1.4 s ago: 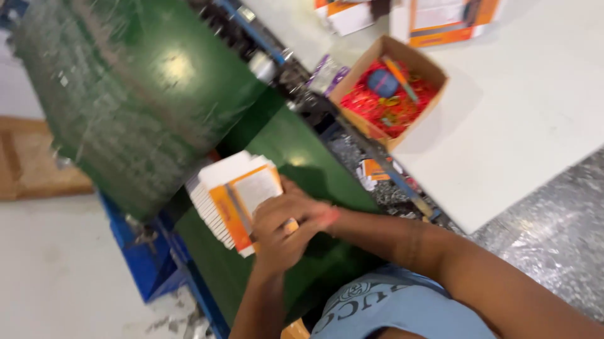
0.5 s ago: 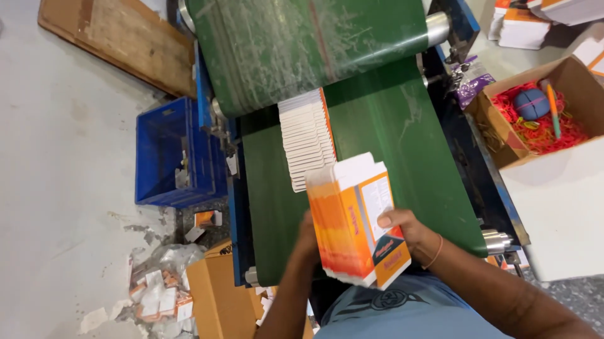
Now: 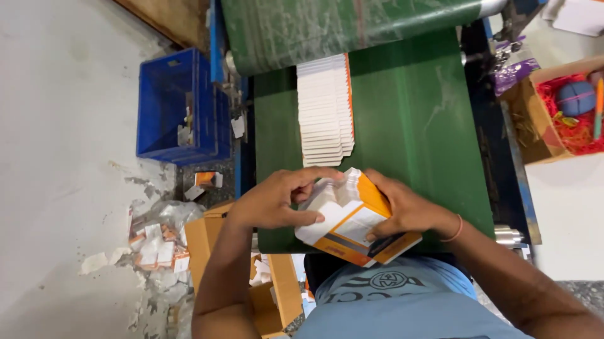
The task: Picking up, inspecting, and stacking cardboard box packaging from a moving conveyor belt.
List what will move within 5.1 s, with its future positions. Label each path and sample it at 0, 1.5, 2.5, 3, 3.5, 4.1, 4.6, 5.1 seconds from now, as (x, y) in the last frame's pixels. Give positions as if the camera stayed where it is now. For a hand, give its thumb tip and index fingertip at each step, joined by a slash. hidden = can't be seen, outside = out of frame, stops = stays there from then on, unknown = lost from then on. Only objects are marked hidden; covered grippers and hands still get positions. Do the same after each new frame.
bundle of flat orange and white cartons: (357, 218) (408, 128) outside outside outside hidden hidden hidden
bundle of flat orange and white cartons: (325, 109) (325, 109) (325, 109) (325, 109) (325, 109) (328, 135) (319, 100) (317, 109)
left hand: (316, 224)/(337, 173) (340, 191)/(335, 191) (446, 226)/(453, 215) (460, 228)/(464, 221) (455, 229)/(456, 224) (322, 197)/(296, 176) (299, 98)/(289, 86) (296, 107)/(287, 95)
right hand: (370, 239)/(353, 189) (416, 133)/(389, 127) outside outside (538, 159)/(576, 138) (364, 181)/(364, 163) (313, 100)/(331, 60) (311, 109)/(328, 71)

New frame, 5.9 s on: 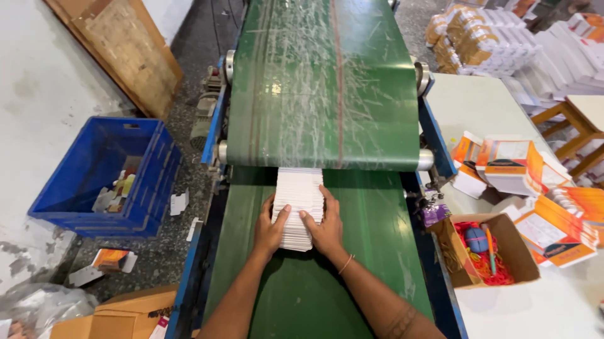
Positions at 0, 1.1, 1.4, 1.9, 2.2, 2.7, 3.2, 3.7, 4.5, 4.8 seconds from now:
bundle of flat orange and white cartons: (298, 207) (300, 208) (300, 209) (300, 209) (299, 211) (297, 212) (298, 209) (299, 195) stops
left hand: (288, 207)/(278, 194) (289, 213)/(279, 197) (290, 216)/(278, 199) (290, 221)/(277, 202) (288, 226)/(276, 204) (287, 231)/(273, 208) (284, 233)/(272, 208) (286, 191)/(271, 176) (290, 203)/(275, 182) (289, 205)/(274, 183)
right hand: (302, 212)/(321, 187) (302, 218)/(322, 192) (302, 221)/(322, 194) (303, 224)/(322, 197) (302, 227)/(322, 199) (300, 231)/(320, 203) (301, 232)/(319, 203) (299, 204)/(315, 184) (313, 186)/(325, 164) (294, 196)/(300, 177)

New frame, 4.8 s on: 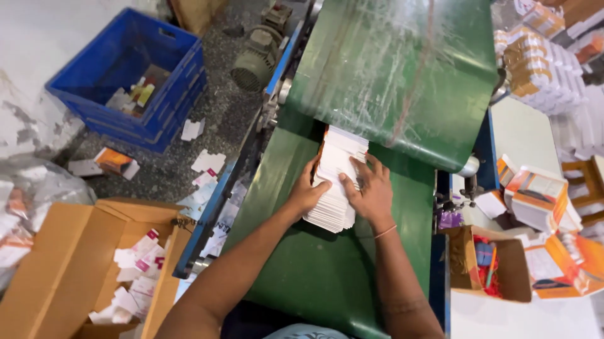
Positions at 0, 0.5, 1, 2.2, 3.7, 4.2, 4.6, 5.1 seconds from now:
bundle of flat orange and white cartons: (337, 179) (335, 220) (431, 201) (415, 218) (410, 212) (400, 209) (417, 219) (419, 223)
left hand: (329, 183)/(320, 156) (318, 226)/(317, 193) (390, 248)/(410, 194) (387, 224)/(378, 198) (501, 304)/(502, 302) (484, 295)/(484, 293) (487, 298)/(488, 295) (479, 296)/(483, 291)
right hand: (341, 177)/(352, 160) (347, 222)/(362, 203) (415, 240)/(460, 207) (428, 230)/(450, 217) (416, 223)/(405, 207) (406, 221)/(395, 209) (426, 233)/(411, 215) (430, 237)/(409, 223)

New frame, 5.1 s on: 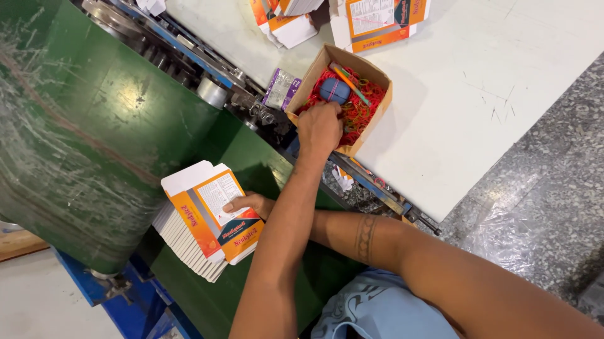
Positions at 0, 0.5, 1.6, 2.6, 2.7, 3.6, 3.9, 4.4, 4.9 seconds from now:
bundle of flat orange and white cartons: (213, 211) (219, 212) (261, 240) outside outside (306, 182) (470, 121) (462, 107) (504, 11)
yellow rubber band: hidden hidden (192, 301) outside outside (346, 153) hidden hidden hidden
left hand: (339, 120)/(337, 112) (339, 119)/(339, 108) (196, 299)/(193, 302) outside outside/(191, 331) (252, 300)/(242, 292) (316, 275)/(313, 255) (343, 254)/(342, 245) (338, 261)/(333, 258)
right hand: (227, 210)/(217, 211) (234, 210)/(223, 214) (286, 225)/(274, 233) (277, 336)/(233, 293) (277, 330)/(233, 290) (342, 181)/(340, 133) (458, 129)/(531, 89) (447, 144)/(467, 95) (377, 109)/(394, 76)

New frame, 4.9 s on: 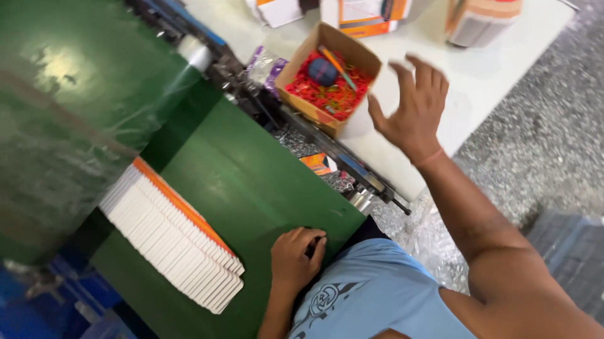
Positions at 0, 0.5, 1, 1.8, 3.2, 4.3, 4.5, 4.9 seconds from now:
bundle of flat orange and white cartons: (172, 235) (172, 235) (169, 235) (144, 218) (143, 222) (142, 222) (143, 224) (142, 227)
left hand: (324, 240)/(321, 236) (183, 294)/(167, 294) (170, 278)/(140, 272) (104, 247)/(92, 237) (121, 263)/(96, 248) (124, 272)/(100, 256) (122, 278)/(99, 259) (123, 285)/(100, 264)
right hand: (373, 95)/(393, 64) (238, 261)/(219, 234) (177, 267)/(175, 223) (123, 244)/(107, 198) (134, 252)/(118, 207) (142, 256)/(127, 210) (142, 259)/(125, 214) (144, 263)/(128, 217)

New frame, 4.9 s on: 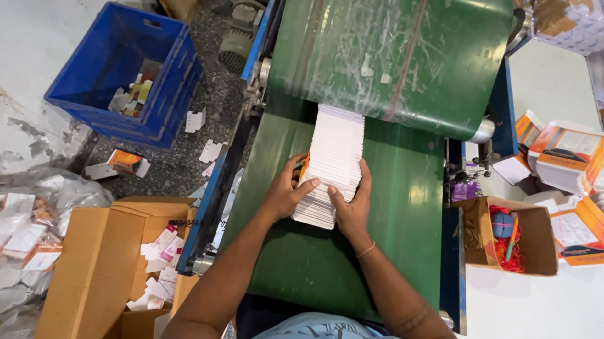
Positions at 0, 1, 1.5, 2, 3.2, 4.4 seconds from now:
bundle of flat orange and white cartons: (330, 167) (327, 170) (323, 153) (323, 153) (395, 177) (421, 174)
left hand: (317, 182)/(305, 153) (311, 194)/(293, 159) (316, 149)/(294, 129) (321, 156)/(304, 133) (374, 209)/(387, 156) (393, 214)/(413, 150)
right hand: (331, 187)/(361, 161) (327, 196)/(356, 169) (322, 166)/(352, 147) (330, 155)/(358, 123) (385, 209)/(431, 164) (410, 213)/(440, 169)

